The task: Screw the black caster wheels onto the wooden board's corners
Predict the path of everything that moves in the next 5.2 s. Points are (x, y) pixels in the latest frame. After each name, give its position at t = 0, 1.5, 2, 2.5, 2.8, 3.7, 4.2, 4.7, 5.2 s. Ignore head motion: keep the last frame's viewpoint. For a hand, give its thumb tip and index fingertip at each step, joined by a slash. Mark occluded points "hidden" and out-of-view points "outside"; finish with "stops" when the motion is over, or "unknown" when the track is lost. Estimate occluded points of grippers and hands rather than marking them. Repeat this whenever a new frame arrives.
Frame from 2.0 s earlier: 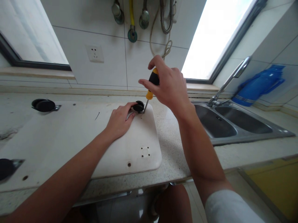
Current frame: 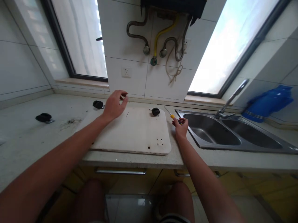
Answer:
yellow and black screwdriver: (173, 117) (175, 115) (169, 117) (168, 117) (168, 117) (176, 116) (168, 98) (163, 98) (159, 100)
left hand: (126, 97)/(127, 95) (114, 94)/(113, 93) (156, 106)/(153, 105) (152, 107)/(151, 105) (151, 107)/(151, 107) (154, 112)/(154, 111) (151, 113)/(155, 112) (150, 113)/(155, 110) (150, 114)/(155, 110)
right hand: (174, 117)/(180, 119) (177, 116)/(180, 118) (172, 117)/(175, 117) (171, 117)/(175, 117) (170, 118)/(176, 117) (184, 111)/(189, 116) (163, 93)/(165, 89) (157, 95)/(157, 91) (156, 93)/(153, 88)

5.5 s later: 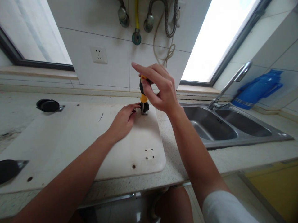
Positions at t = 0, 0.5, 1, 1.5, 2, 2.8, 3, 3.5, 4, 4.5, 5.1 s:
yellow and black screwdriver: (144, 94) (143, 95) (143, 98) (144, 96) (144, 97) (147, 97) (146, 100) (145, 99) (147, 100) (148, 99) (145, 96)
right hand: (142, 81)/(132, 71) (140, 82)/(132, 71) (135, 81)/(130, 79) (143, 84)/(135, 72) (142, 88)/(134, 76) (137, 88)/(145, 85) (141, 94)/(138, 88) (136, 92)/(141, 87) (137, 93)/(147, 87) (141, 97)/(151, 89) (141, 101)/(144, 95)

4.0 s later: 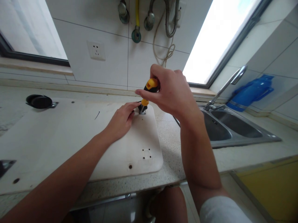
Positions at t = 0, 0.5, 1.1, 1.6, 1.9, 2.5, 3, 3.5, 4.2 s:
right hand: (136, 92)/(146, 85) (140, 95)/(150, 88) (139, 99)/(143, 94) (137, 107)/(137, 98) (137, 98)/(143, 96) (120, 94)/(142, 94) (124, 91)/(138, 92) (125, 95)/(141, 96) (126, 92)/(139, 92)

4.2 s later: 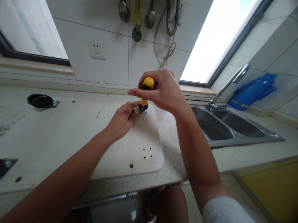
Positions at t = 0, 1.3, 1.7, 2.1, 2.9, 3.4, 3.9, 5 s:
yellow and black screwdriver: (145, 95) (168, 115) (165, 114) (165, 116) (165, 115) (159, 118) (159, 120) (160, 63)
small metal screw: hidden hidden hidden hidden hidden (132, 102) (133, 105) (128, 78)
left hand: (133, 113)/(142, 104) (99, 101)/(104, 88) outside outside (135, 94)/(131, 92) (134, 103)/(130, 100) (136, 106)/(133, 103) (136, 114)/(142, 106)
right hand: (127, 91)/(140, 90) (172, 116)/(173, 117) (169, 115)/(171, 116) (169, 117)/(171, 117) (172, 119)/(171, 116) (168, 121)/(167, 119) (167, 122)/(166, 120) (169, 43)/(175, 37)

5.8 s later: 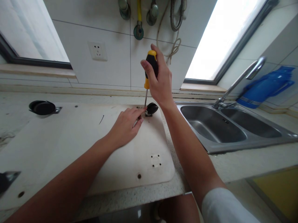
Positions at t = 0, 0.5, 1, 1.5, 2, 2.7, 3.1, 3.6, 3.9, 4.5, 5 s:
yellow and black screwdriver: (148, 79) (147, 80) (146, 84) (146, 88) (145, 88) (146, 89) (144, 89) (147, 89) (144, 88) (149, 87) (161, 80)
left hand: (142, 118)/(147, 109) (142, 118)/(149, 112) (146, 124)/(154, 116) (146, 124)/(155, 115) (145, 124)/(155, 116) (145, 125)/(154, 115) (146, 125)/(154, 115) (146, 124)/(155, 114) (146, 125)/(154, 115) (143, 123)/(149, 117) (144, 124)/(149, 116)
right hand: (143, 61)/(148, 41) (142, 60)/(145, 43) (138, 65)/(139, 47) (137, 67)/(133, 59) (134, 69)/(135, 60) (138, 65)/(131, 58) (134, 70)/(131, 60) (139, 66)/(137, 64) (137, 70)/(133, 54) (138, 64)/(148, 67) (161, 69)/(161, 76)

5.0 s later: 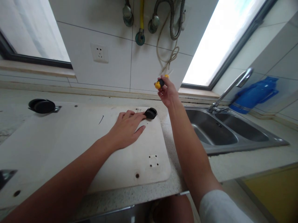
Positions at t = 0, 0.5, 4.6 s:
yellow and black screwdriver: (160, 84) (141, 89) hidden
left hand: (143, 125)/(147, 118) (146, 129)/(152, 122) (143, 128)/(148, 123)
right hand: (160, 73)/(160, 81) (137, 95)/(143, 96) unknown

